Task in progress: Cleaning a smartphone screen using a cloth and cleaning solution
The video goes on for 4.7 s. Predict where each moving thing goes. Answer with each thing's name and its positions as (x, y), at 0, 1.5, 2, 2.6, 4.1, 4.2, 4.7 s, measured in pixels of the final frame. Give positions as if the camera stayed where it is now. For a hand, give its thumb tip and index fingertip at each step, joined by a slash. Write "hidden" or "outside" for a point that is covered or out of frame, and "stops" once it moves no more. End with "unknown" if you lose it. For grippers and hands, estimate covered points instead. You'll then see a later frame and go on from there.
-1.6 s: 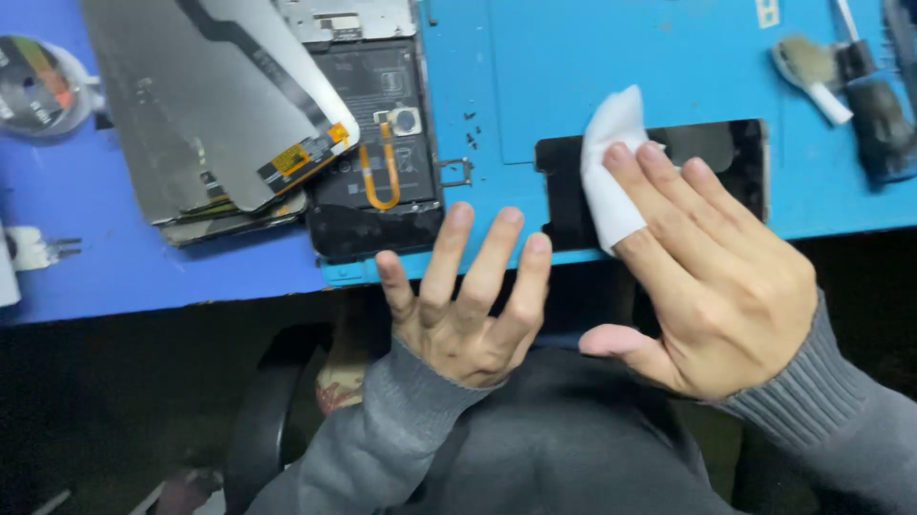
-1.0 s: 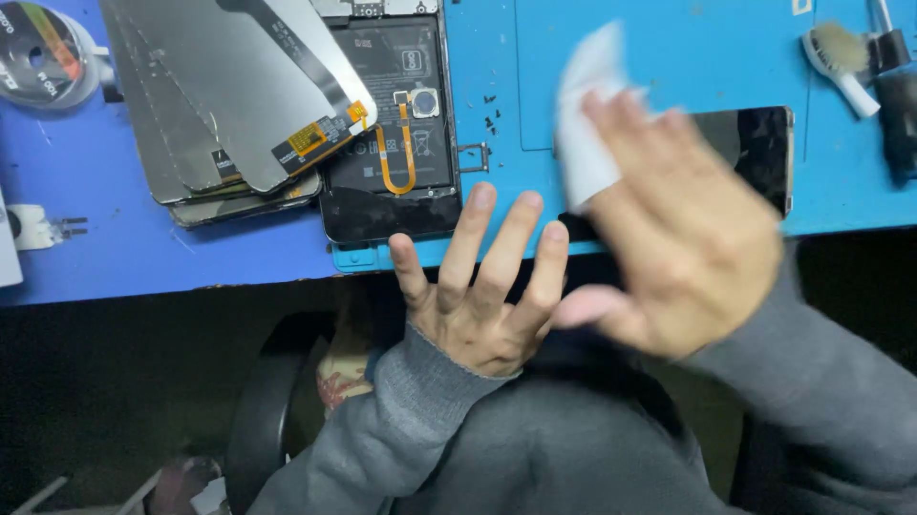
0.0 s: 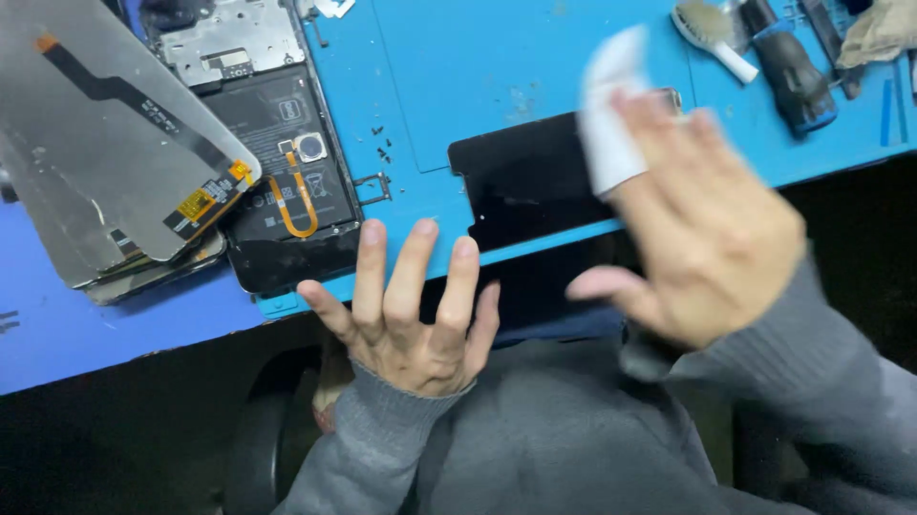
black notched phone display panel: (566, 172) (566, 172) (566, 172) (610, 179) (535, 185) (488, 205) (494, 238)
white cleaning cloth: (612, 112) (625, 201) (819, 146) (842, 174) outside (592, 108) outside
left hand: (491, 283)/(472, 249) (495, 284)/(457, 247) (626, 172)/(614, 17) (717, 178)/(692, 116) (575, 60)/(519, 29) outside (466, 42)/outside
right hand: (556, 313)/(583, 136) (626, 301)/(624, 215) (783, 231)/(803, 166) (861, 192)/(838, 161) (719, 126)/outside (681, 232)/(622, 124) outside

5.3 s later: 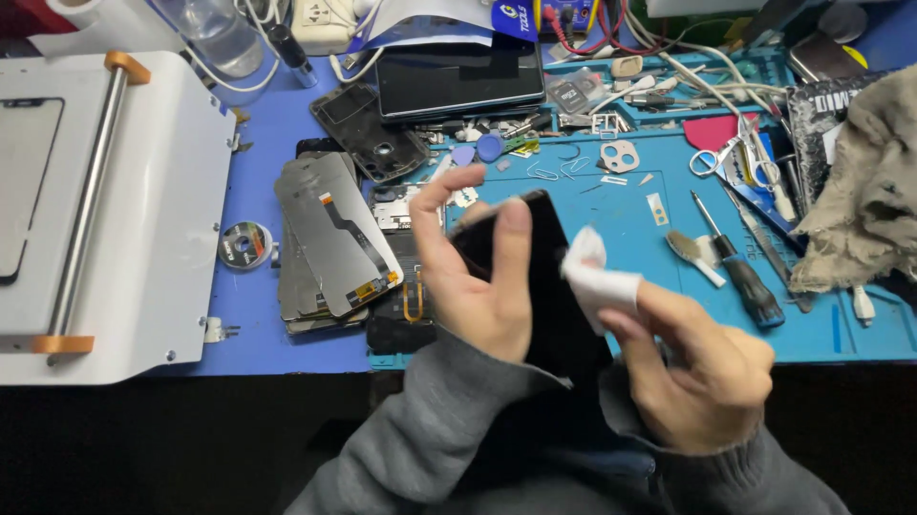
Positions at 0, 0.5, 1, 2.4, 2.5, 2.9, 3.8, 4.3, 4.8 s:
black notched phone display panel: (542, 293) (494, 273) (498, 258) (445, 215) (418, 218) (475, 219) (497, 270) (493, 285) (496, 295)
white cleaning cloth: (598, 282) (610, 318) (614, 295) (484, 338) (523, 367) (501, 301) (546, 330) (556, 354) (528, 350)
left hand: (517, 210)/(485, 182) (441, 200)/(414, 177) (437, 278)/(491, 179) (359, 233)/(384, 141) (326, 226)/(351, 135) (453, 262)/(437, 176) (444, 267)/(456, 198) (444, 269)/(450, 214) (470, 293)/(463, 244)
right hand: (612, 308)/(636, 286) (607, 340)/(625, 306) (635, 317)/(627, 295) (540, 384)/(486, 351) (578, 392)/(550, 367) (542, 366)/(499, 325) (526, 347)/(532, 333) (538, 376)/(540, 364) (520, 371)/(515, 349)

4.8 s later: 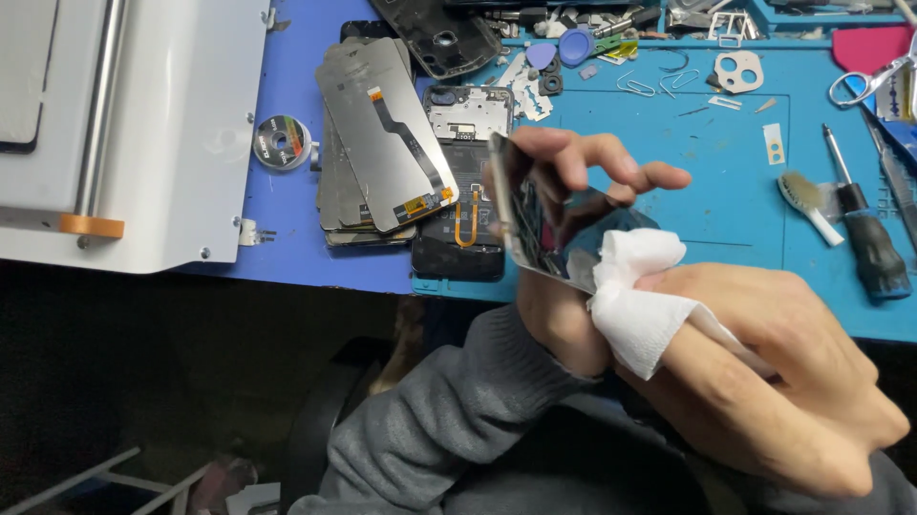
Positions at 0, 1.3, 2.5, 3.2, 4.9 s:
black notched phone display panel: (566, 229) (700, 156) (682, 201) (665, 208) (650, 241)
white cleaning cloth: (640, 298) hidden (903, 175) (901, 186) (847, 77)
left hand: (573, 218)/(564, 156) (712, 183)/(686, 135) (714, 212)/(669, 144) (714, 229)/(685, 171) (588, 221)/(624, 141)
right hand: (627, 321)/(621, 295) (915, 208)/outside (754, 219)/(752, 210) (742, 251)/(774, 225) (788, 282)/(836, 166)

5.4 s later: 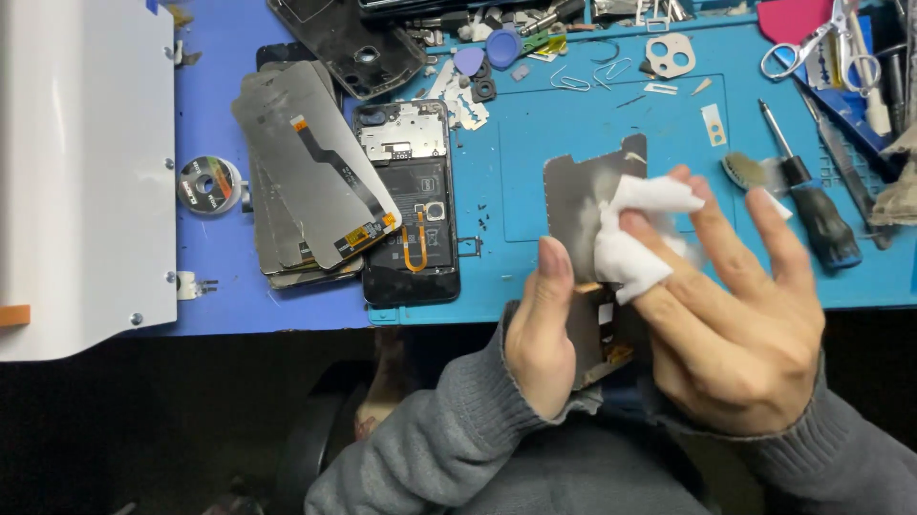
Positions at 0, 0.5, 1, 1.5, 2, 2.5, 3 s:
black notched phone display panel: (595, 265) (581, 257) (600, 292) (602, 282) (574, 235) (571, 250) (648, 304)
white cleaning cloth: (638, 233) (820, 223) outside (785, 442) (613, 319) (846, 197) (811, 182)
left hand: (552, 273)/(596, 226) (517, 245)/(545, 192) (556, 285)/(608, 186) (601, 218)/(550, 168) (576, 258)/(643, 205) (479, 250)/(546, 189) (580, 284)/(586, 306)
right hand: (666, 298)/(620, 255) (755, 290)/(728, 239) (888, 130)/(863, 75) (848, 282)/(833, 242) (614, 313)/(618, 241) (879, 205)/(862, 202) unknown

